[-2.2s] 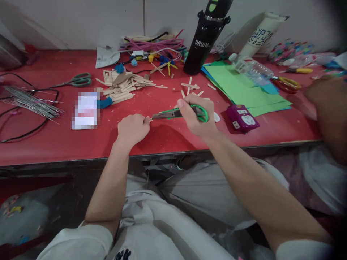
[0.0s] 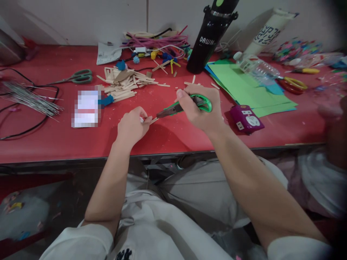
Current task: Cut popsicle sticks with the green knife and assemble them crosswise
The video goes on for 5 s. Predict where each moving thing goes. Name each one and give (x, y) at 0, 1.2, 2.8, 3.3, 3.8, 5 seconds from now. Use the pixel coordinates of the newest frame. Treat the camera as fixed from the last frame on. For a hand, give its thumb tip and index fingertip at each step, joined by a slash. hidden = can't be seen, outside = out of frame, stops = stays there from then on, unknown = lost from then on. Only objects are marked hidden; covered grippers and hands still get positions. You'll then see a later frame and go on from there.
green utility knife: (183, 106) (182, 101) (179, 88) (161, 99) (159, 96) (160, 96)
left hand: (150, 119)/(146, 121) (154, 124)/(151, 113) (157, 132)/(156, 113) stops
right hand: (178, 92)/(187, 110) (182, 65)/(185, 101) (165, 77)/(189, 93) (170, 70)/(191, 90) (171, 62)/(191, 88) (169, 74)/(191, 90)

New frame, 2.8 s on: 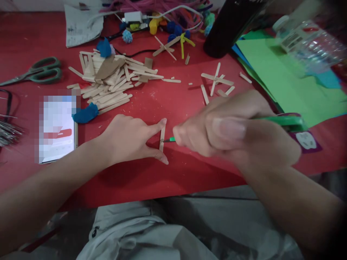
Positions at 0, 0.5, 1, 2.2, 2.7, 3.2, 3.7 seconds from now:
green utility knife: (233, 129) (180, 131) (176, 128) (178, 128) (176, 132) (268, 120) (186, 125)
right hand: (206, 108)/(245, 130) (213, 81)/(246, 117) (227, 60)/(250, 117) (206, 88)/(250, 122) (203, 98)/(248, 126) (206, 108)/(249, 130) (231, 55)/(266, 114)

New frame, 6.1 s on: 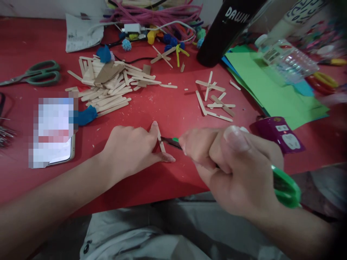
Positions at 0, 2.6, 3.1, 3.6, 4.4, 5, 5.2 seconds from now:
green utility knife: hidden (240, 170) (229, 159) (229, 155) (221, 148) (218, 151) (219, 154)
wooden popsicle stick: (161, 142) (157, 151) (157, 151) (157, 151) (155, 144) stops

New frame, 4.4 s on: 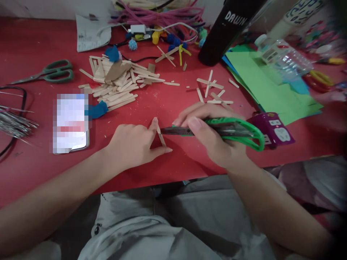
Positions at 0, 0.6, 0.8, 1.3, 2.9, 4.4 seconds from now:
green utility knife: (217, 130) (216, 140) (217, 141) (217, 140) hidden (210, 151)
right hand: (194, 116)/(189, 132) (171, 130)/(169, 134) stops

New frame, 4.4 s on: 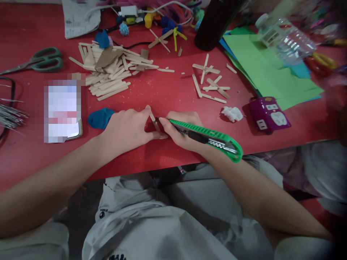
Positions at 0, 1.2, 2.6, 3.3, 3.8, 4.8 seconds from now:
left hand: (164, 132)/(147, 112) (165, 131)/(148, 112) (162, 132)/(148, 109) (162, 134)/(148, 113) (164, 131)/(147, 116) (163, 132)/(147, 121)

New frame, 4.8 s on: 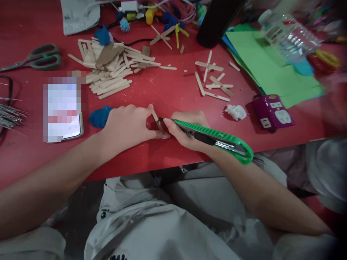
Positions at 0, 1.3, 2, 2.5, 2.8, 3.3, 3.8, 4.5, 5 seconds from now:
green utility knife: (210, 137) (215, 124) (215, 126) (212, 136) (213, 139) (212, 138) (220, 126) (228, 101) (215, 87)
wooden popsicle stick: (158, 121) (156, 124) (156, 123) (155, 124) (156, 124) (156, 125) (156, 125) (162, 117) (165, 116)
crumpled white tissue: hidden (139, 123) (141, 123) (142, 123) (143, 124) (144, 126) (140, 126) (149, 123) (150, 123)
left hand: (166, 131)/(149, 119) (157, 138)/(155, 109) (159, 140)/(156, 107) (158, 137)/(158, 108) (157, 137)/(158, 111) (158, 139)/(157, 113) (162, 141)/(156, 109) (161, 134)/(157, 101) (159, 130)/(161, 98)
right hand: (165, 122)/(180, 133) (166, 118)/(187, 129) (165, 119)/(183, 132) (164, 126)/(178, 135) (166, 129)/(180, 137) (168, 130)/(178, 137) (169, 120)/(178, 129) (179, 103)/(190, 109) (169, 106)/(174, 111)

